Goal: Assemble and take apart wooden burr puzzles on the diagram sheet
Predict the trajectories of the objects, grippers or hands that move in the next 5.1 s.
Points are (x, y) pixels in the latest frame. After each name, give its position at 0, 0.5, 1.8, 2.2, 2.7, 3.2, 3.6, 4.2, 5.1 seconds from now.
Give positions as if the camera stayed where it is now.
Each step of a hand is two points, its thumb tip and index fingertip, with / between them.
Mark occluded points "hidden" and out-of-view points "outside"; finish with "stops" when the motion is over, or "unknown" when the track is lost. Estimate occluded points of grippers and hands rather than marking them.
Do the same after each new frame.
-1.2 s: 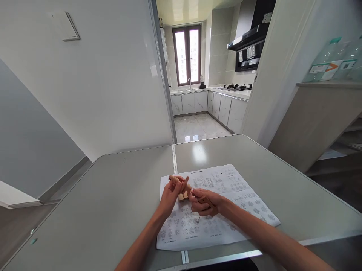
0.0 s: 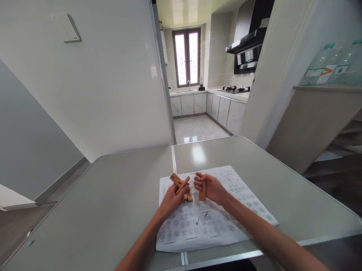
reddish-brown wooden burr puzzle: (180, 184) (179, 183) (180, 184) (179, 183) (182, 185) (184, 186) (186, 187) stops
reddish-brown wooden slat: (203, 190) (206, 186) (193, 181) (192, 172) (191, 178) (191, 184) (190, 185) hidden hidden
left hand: (189, 185)/(189, 188) (188, 185)/(188, 190) (188, 185)/(188, 188) (188, 185)/(187, 189) (191, 188)/(190, 191) (192, 191)/(192, 196) (194, 192)/(188, 181) (190, 192)/(181, 175) (192, 199)/(183, 174)
right hand: (199, 180)/(200, 175) (199, 173)/(200, 169) (199, 174)/(199, 171) (200, 172)/(199, 171) (196, 177)/(193, 177) (195, 180)/(190, 181) (193, 182)/(188, 183) (193, 183)/(190, 184) (193, 182)/(197, 186)

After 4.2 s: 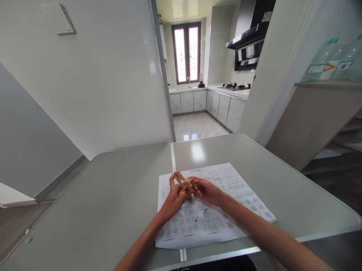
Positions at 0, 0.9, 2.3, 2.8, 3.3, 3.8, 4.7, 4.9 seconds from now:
left hand: (189, 190)/(180, 173) (191, 196)/(182, 172) (187, 194)/(180, 172) (187, 194)/(182, 174) (185, 193)/(181, 174) (186, 195)/(181, 174) (190, 197)/(183, 176) (194, 202)/(184, 173)
right hand: (192, 181)/(189, 182) (192, 179)/(196, 183) (193, 178)/(192, 184) (192, 180)/(190, 184) (192, 181)/(192, 184) (192, 181)/(191, 184) (189, 187)/(189, 188) (190, 183)/(190, 186)

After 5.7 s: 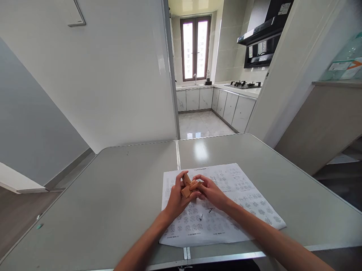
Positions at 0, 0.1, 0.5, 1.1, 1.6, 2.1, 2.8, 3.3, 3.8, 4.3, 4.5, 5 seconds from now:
reddish-brown wooden burr puzzle: (189, 186) (190, 186) (190, 185) (209, 162) (216, 160) stops
light wooden burr puzzle: hidden hidden hidden (187, 186) (188, 187) (186, 186) (187, 178) (187, 176) (188, 180) (189, 178) (189, 183) (191, 179)
left hand: (199, 192)/(188, 172) (201, 193)/(188, 172) (199, 190)/(191, 174) (195, 186)/(190, 174) (199, 198)/(191, 176) (191, 200)/(188, 182) (193, 185)/(187, 170) (194, 186)/(187, 171) (196, 189)/(189, 172) (194, 185)/(187, 169) (198, 190)/(192, 171) (183, 172)/(195, 187)
right hand: (194, 181)/(193, 183) (194, 181)/(193, 183) (194, 180)/(193, 183) (210, 165)/(212, 165) (213, 162)/(213, 163) (191, 194)/(188, 180) (197, 176)/(191, 170) (197, 177)/(192, 175) (196, 178)/(190, 175) (199, 177)/(193, 175) (194, 188)/(187, 186) (195, 182)/(192, 177)

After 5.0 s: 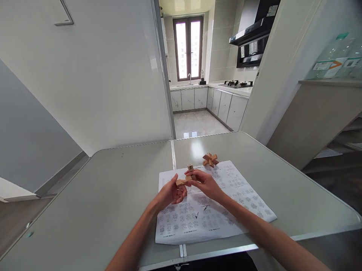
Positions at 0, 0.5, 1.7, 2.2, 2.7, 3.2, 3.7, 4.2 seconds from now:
light wooden burr puzzle: (186, 178) (181, 172) (186, 175) (185, 176) (185, 177) (185, 179) (175, 171) (176, 171)
left hand: (178, 172)/(190, 187) (181, 177)/(186, 174) (189, 182)/(187, 172) (190, 184)/(185, 168) (192, 188)/(187, 171) (192, 189)/(187, 173) (182, 176)/(174, 166) (182, 176)/(174, 166)
right hand: (190, 182)/(187, 177) (195, 171)/(195, 166) (191, 176)/(190, 174) (191, 177)/(190, 175) (191, 177)/(192, 177) (191, 178)/(191, 178) (188, 179)/(188, 176) (187, 193)/(183, 188)

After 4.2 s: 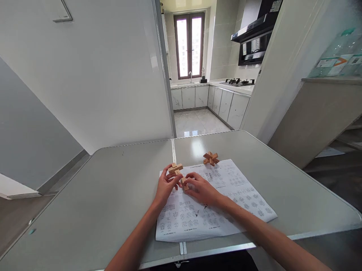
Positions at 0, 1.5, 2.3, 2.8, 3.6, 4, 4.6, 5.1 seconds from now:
light wooden burr puzzle: (176, 169) (178, 170) (184, 174) (185, 176) stops
light notched wooden piece: (184, 184) (191, 177) (193, 171) (190, 177) hidden hidden hidden hidden
left hand: (183, 174)/(175, 165) (184, 177)/(176, 165) (190, 184)/(181, 166) (191, 187)/(184, 170) (190, 184)/(185, 170) (181, 176)/(184, 169) (183, 178)/(185, 169) (190, 185)/(187, 171)
right hand: (187, 191)/(183, 187) (190, 175)/(188, 173) (197, 165)/(187, 170) (191, 178)/(183, 175) (191, 177)/(185, 177) (191, 176)/(185, 178) (191, 176)/(186, 177) (189, 179)/(185, 176)

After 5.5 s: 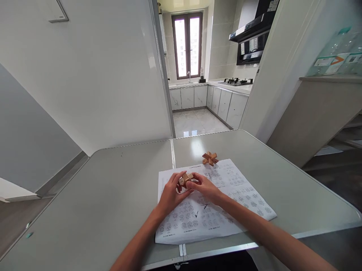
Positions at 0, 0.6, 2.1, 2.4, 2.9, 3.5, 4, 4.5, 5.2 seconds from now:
light wooden burr puzzle: (186, 180) (186, 183) (208, 163) stops
left hand: (192, 190)/(188, 172) (192, 190)/(187, 172) (184, 179)/(184, 177) stops
right hand: (187, 182)/(185, 180) (191, 175)/(192, 183) (194, 171)/(196, 175) (190, 175)/(193, 180) stops

